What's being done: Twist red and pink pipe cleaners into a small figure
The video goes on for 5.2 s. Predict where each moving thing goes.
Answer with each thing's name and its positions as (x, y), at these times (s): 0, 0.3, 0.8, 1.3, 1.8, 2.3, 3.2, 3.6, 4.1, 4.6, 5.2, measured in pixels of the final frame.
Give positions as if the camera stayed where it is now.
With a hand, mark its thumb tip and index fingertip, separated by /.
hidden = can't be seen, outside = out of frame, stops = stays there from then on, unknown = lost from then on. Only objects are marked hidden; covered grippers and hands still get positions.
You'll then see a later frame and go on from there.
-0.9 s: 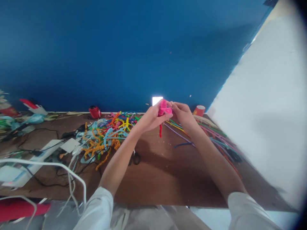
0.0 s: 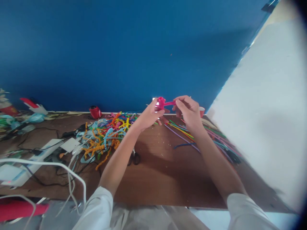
red and pink pipe cleaner figure: (162, 103) (164, 104) (162, 106) (162, 111) (163, 109) (168, 110) (157, 116) (162, 109) (165, 110) (157, 127) (158, 135)
left hand: (167, 110)/(166, 102) (167, 111)/(165, 101) (165, 106)/(164, 106) (168, 107)/(166, 113) (166, 111)/(165, 113) (167, 109)/(169, 111) (163, 107)/(160, 116) (165, 107)/(163, 113) (163, 109)/(164, 108) (161, 121)/(159, 129) (160, 133)/(159, 137)
right hand: (177, 99)/(174, 103) (178, 99)/(176, 101) (177, 102)/(173, 102) (170, 110)/(166, 110) (169, 111)/(169, 116) (170, 108)/(173, 114) (168, 113)/(164, 113) (168, 110)/(166, 113) (166, 111)/(170, 113) (161, 128)/(159, 129) (161, 135)/(159, 138)

